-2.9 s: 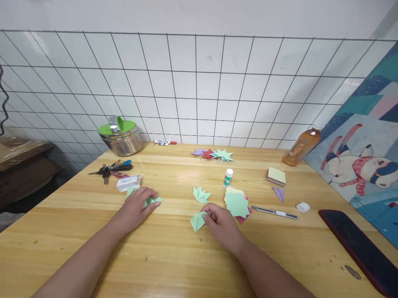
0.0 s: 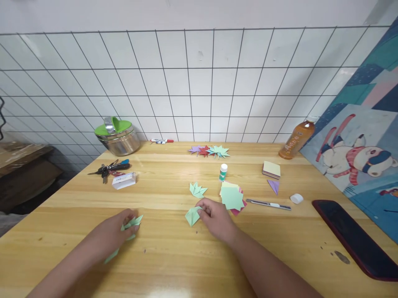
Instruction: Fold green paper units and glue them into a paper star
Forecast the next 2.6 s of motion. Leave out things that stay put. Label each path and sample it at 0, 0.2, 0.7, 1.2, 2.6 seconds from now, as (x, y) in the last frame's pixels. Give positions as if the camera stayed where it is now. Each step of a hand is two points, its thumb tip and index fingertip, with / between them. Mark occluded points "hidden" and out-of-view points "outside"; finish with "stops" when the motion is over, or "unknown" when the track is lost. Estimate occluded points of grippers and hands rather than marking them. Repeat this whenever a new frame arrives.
green folded paper unit: (193, 216) (192, 217) (195, 224) (192, 217) (192, 213)
bunch of green folded paper pieces: hidden (135, 225) (254, 176) (256, 185) (256, 185)
green and white glue stick: (223, 172) (223, 172) (223, 172) (223, 172) (208, 165)
right hand: (200, 210)/(197, 213) (200, 211)/(197, 213) (202, 213)/(196, 214) (200, 211)/(197, 213) (208, 167)/(208, 165)

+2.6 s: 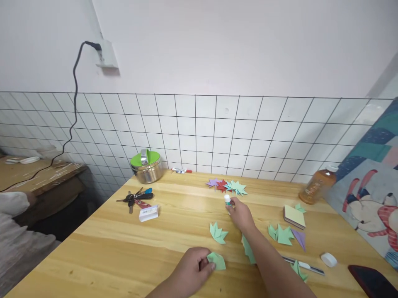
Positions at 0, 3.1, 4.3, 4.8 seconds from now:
green folded paper unit: (216, 261) (220, 256) (222, 267) (218, 267)
left hand: (212, 266)/(206, 272) (220, 264)/(219, 269) (220, 261)/(220, 273) (221, 261)/(220, 269)
right hand: (229, 205)/(228, 202) (230, 264)/(225, 256) (227, 267)/(225, 264) (233, 272)/(221, 265)

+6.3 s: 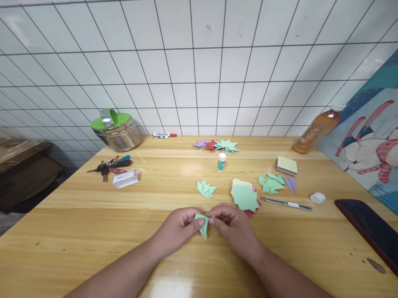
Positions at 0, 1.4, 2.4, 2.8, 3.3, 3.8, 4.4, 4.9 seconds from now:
green folded paper unit: (203, 224) (202, 222) (203, 216) (203, 213) (203, 214) (203, 212) (205, 215) (204, 218)
left hand: (206, 220)/(205, 229) (204, 227)/(208, 222) (211, 225)/(208, 220) (210, 222)/(208, 216) (209, 222)/(208, 220) (209, 218)/(207, 221) (211, 222)/(209, 227) (213, 226)/(209, 230)
right hand: (210, 218)/(206, 217) (215, 224)/(204, 224) (209, 220)/(209, 222) (210, 219)/(207, 216) (210, 222)/(209, 213) (210, 218)/(209, 222) (210, 218)/(214, 223) (210, 223)/(207, 219)

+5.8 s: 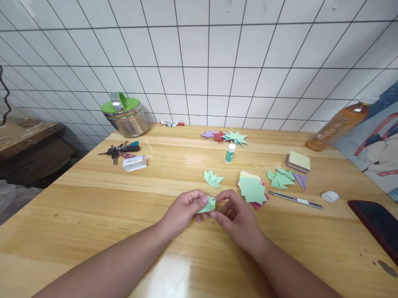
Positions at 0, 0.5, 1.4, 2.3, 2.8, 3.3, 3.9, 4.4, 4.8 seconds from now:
left hand: (211, 197)/(210, 207) (211, 198)/(210, 208) (217, 209)/(217, 199) (215, 205)/(209, 184) (217, 206)/(214, 192) (217, 209)/(215, 209) (219, 212)/(217, 212) (211, 200)/(210, 204) (217, 207)/(215, 205)
right hand: (213, 213)/(215, 204) (215, 216)/(208, 210) (216, 205)/(220, 209) (215, 207)/(217, 209) (216, 205)/(219, 208) (217, 204)/(217, 207) (219, 203)/(224, 212) (217, 204)/(214, 204) (217, 205)/(218, 213)

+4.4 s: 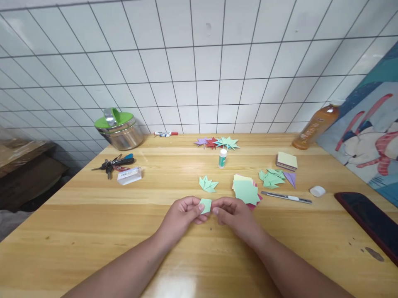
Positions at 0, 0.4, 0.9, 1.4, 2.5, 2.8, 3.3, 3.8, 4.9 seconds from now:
green folded paper unit: (206, 206) (207, 215) (206, 214) (204, 219) (206, 209) (203, 214) (205, 208) (207, 212) (207, 211)
left hand: (206, 205)/(206, 209) (212, 211)/(210, 210) (206, 207)/(205, 213) (211, 209)/(206, 214) (212, 216)/(210, 201) (204, 206)/(207, 196) (209, 206)/(205, 203) (213, 218)/(213, 213) (207, 208)/(202, 209)
right hand: (212, 209)/(210, 209) (213, 210)/(215, 218) (213, 214)/(210, 212) (212, 219)/(209, 220) (210, 216)/(209, 212) (211, 216)/(207, 214) (209, 211)/(212, 214) (217, 217)/(217, 219) (217, 205)/(211, 202)

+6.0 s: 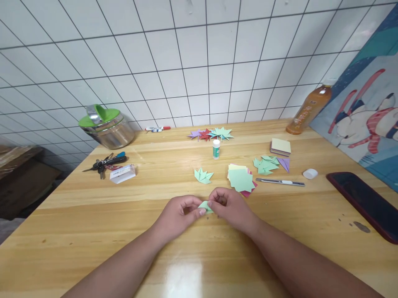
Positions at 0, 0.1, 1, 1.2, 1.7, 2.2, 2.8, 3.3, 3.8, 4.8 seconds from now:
green folded paper unit: (206, 207) (206, 208) (202, 196) (203, 196) (201, 198) (204, 199) (202, 203) (207, 206) (211, 203) (210, 203)
left hand: (207, 209)/(207, 209) (205, 205)/(204, 210) (199, 197)/(199, 203) (200, 197)/(203, 201) (204, 201)/(204, 201) (206, 202)/(204, 202) (212, 210)/(203, 215) (209, 216)/(198, 218) (209, 207)/(208, 213) (206, 209)/(205, 217)
right hand: (209, 203)/(212, 207) (209, 201)/(209, 200) (208, 211)/(208, 197) (209, 208)/(207, 194) (208, 201)/(206, 199) (207, 197)/(212, 191) (203, 204)/(207, 202) (202, 215)/(206, 208) (207, 201)/(207, 196) (206, 205)/(205, 202)

